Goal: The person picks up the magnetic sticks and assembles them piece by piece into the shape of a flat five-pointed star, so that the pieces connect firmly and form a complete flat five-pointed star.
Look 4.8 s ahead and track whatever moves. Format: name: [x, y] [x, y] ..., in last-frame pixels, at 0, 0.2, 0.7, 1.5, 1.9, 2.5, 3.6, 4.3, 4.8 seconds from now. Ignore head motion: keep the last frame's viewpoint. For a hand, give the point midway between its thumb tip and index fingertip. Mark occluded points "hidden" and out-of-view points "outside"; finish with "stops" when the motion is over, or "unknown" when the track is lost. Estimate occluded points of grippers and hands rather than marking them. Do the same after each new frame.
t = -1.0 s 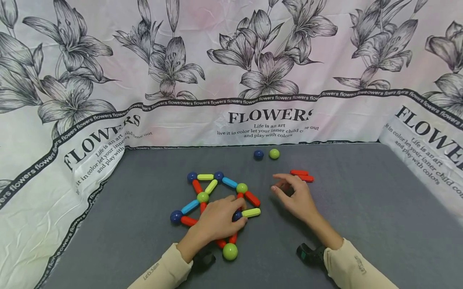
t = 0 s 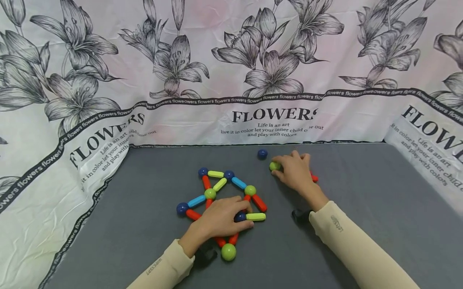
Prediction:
magnetic stick-and-ball star: [222, 204] [222, 204] [222, 204] [222, 205] [222, 205] [223, 205] [227, 204] [232, 204] [235, 202]
green magnetic ball: [275, 166] [272, 177] [273, 201] [271, 213] [271, 212] [272, 216] [274, 222] [278, 223] [278, 229]
light blue magnetic stick: [197, 201] [197, 201] [197, 201] [195, 203] [195, 203] [197, 201] [201, 196] [206, 196] [212, 189]
right hand: [275, 166] [272, 177] [273, 203] [272, 214] [271, 212] [273, 199] [268, 208] [273, 198] [272, 198]

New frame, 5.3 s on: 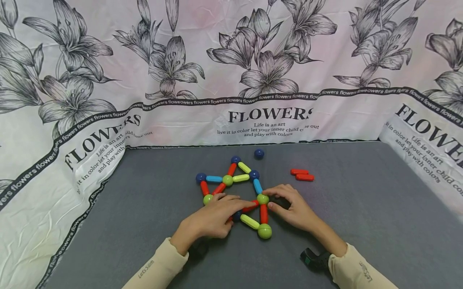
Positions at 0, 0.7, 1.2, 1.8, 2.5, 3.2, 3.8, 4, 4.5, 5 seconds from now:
green magnetic ball: [265, 231] [252, 236] [241, 241] [237, 243] stops
red magnetic stick: [305, 177] [305, 177] [305, 177] [305, 177] [300, 180] [270, 204] [267, 208] [267, 208] [266, 209] [267, 212]
left hand: [247, 211] [242, 208] [251, 207] [257, 212] [258, 213] [257, 212] [252, 212] [252, 213] [249, 215] [251, 217]
right hand: [269, 198] [267, 204] [263, 210] [278, 191] [306, 181] [275, 204] [271, 208] [271, 208] [279, 195] [302, 176]

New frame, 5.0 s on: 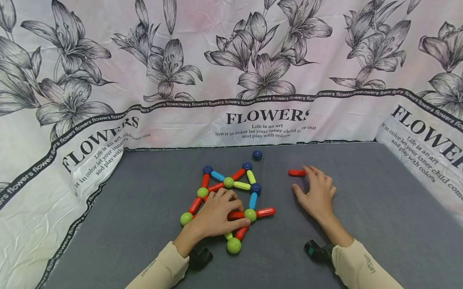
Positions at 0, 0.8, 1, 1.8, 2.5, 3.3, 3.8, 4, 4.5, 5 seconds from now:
red magnetic stick: [297, 173] [287, 187] [281, 190] [270, 198] [270, 199] [269, 200] stops
right hand: [300, 176] [287, 187] [282, 191] [273, 198] [269, 205] [269, 207] [270, 206] [270, 204] [272, 198] [273, 194]

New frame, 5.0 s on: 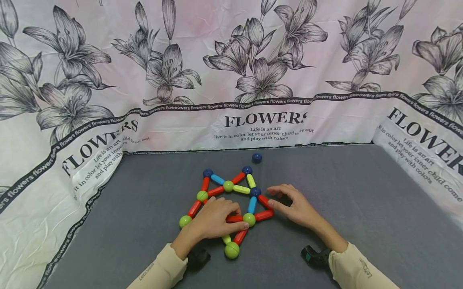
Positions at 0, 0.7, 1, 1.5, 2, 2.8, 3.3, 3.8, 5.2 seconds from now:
dark blue magnetic ball: [257, 158] [257, 158] [257, 158] [257, 158] [258, 166] [268, 184] [275, 191] [277, 203] [276, 200]
left hand: [247, 223] [246, 223] [244, 222] [244, 221] [244, 222] [243, 222] [243, 222] [243, 222] [246, 213]
right hand: [272, 196] [269, 169] [266, 161] [260, 157] [259, 166] [270, 184] [277, 193] [280, 204] [276, 201]

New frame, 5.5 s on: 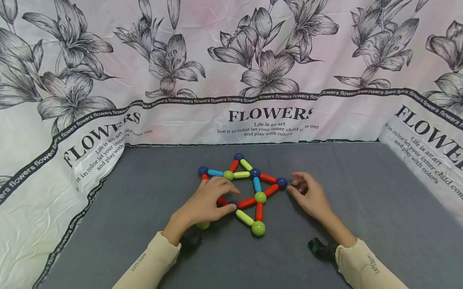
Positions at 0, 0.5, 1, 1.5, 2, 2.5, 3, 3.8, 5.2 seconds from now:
magnetic stick-and-ball star: [234, 189] [234, 189] [235, 184] [241, 179] [241, 179] [241, 180] [246, 182] [253, 180] [257, 179]
green magnetic ball: [258, 229] [258, 227] [264, 215] [282, 190] [281, 190] [281, 190] [288, 183] [290, 170] [290, 167]
red magnetic stick: [271, 190] [270, 187] [267, 178] [262, 161] [262, 161] [263, 161] [260, 159] [256, 156] [257, 155]
red magnetic stick: [268, 178] [266, 176] [261, 169] [252, 156] [252, 156] [252, 156] [249, 156] [245, 155] [244, 155]
dark blue magnetic ball: [282, 183] [280, 180] [275, 170] [263, 152] [262, 153] [263, 152] [257, 151] [250, 148] [249, 147]
light blue magnetic stick: [216, 173] [215, 173] [211, 173] [215, 184] [215, 184] [215, 184] [226, 195] [229, 194] [238, 198]
left hand: [241, 200] [225, 185] [225, 184] [229, 188] [219, 185] [217, 187] [228, 204] [232, 201] [238, 200]
right hand: [291, 183] [268, 204] [264, 202] [282, 187] [281, 188] [280, 189] [290, 181] [274, 210] [242, 213]

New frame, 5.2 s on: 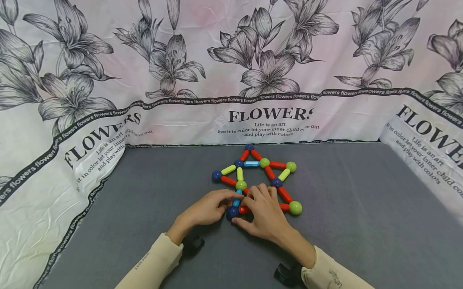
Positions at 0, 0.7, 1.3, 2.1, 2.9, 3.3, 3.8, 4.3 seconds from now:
magnetic stick-and-ball star: [257, 180] [256, 179] [250, 192] [247, 196] stops
green magnetic ball: [291, 167] [290, 167] [290, 182] hidden hidden [287, 185] stops
red magnetic stick: [257, 156] [256, 155] [256, 165] [252, 168] stops
red magnetic stick: [245, 156] [245, 155] [243, 164] [240, 167] stops
dark blue magnetic ball: [250, 148] [249, 148] [250, 156] [246, 158] stops
light blue magnetic stick: [238, 198] [236, 198] [227, 209] [222, 215] stops
left hand: [238, 201] [237, 200] [225, 214] [237, 198] [233, 200] [232, 192] [218, 184] [218, 186]
right hand: [242, 214] [277, 181] [281, 208] [267, 200] [268, 202] [283, 175] [287, 180] [287, 180]

